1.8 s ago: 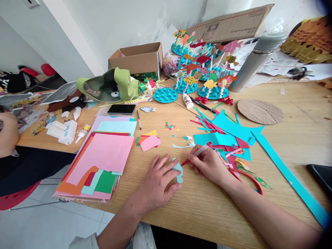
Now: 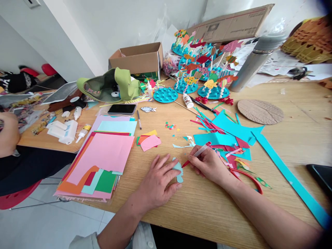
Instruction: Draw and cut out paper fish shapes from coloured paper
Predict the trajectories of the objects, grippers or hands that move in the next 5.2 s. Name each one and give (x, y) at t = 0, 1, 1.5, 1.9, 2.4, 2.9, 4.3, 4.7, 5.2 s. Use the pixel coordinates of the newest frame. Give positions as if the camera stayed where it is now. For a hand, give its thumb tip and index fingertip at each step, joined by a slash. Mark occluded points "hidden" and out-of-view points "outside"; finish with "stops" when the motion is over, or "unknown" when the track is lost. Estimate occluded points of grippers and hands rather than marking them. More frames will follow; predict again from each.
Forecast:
red pen: (196, 154) (196, 155) (196, 155) (196, 156) (196, 156) (196, 156) (212, 156) (220, 152) (198, 170)
right hand: (190, 160)/(192, 161) (189, 159)/(193, 162) (189, 160)/(193, 163) (189, 160)/(193, 163) (189, 160)/(193, 164) (189, 161)/(193, 164) (198, 154)/(200, 159) (203, 148)/(206, 150) (185, 166)/(186, 166)

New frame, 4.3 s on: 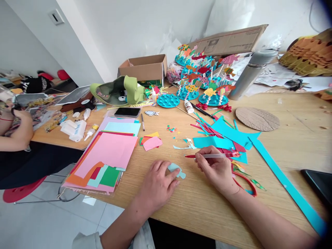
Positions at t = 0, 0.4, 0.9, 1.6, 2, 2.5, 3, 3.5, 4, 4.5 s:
red pen: (209, 156) (215, 151) (194, 167) (196, 164) (193, 164) (191, 164) stops
left hand: (177, 181)/(181, 171) (177, 185)/(176, 173) (179, 186)/(179, 172) (177, 183)/(174, 169) (177, 183)/(177, 172) stops
right hand: (195, 154)/(198, 158) (200, 148)/(203, 150) (183, 163)/(184, 164) (185, 161)/(188, 164) (182, 161)/(187, 165) (179, 162)/(185, 166) stops

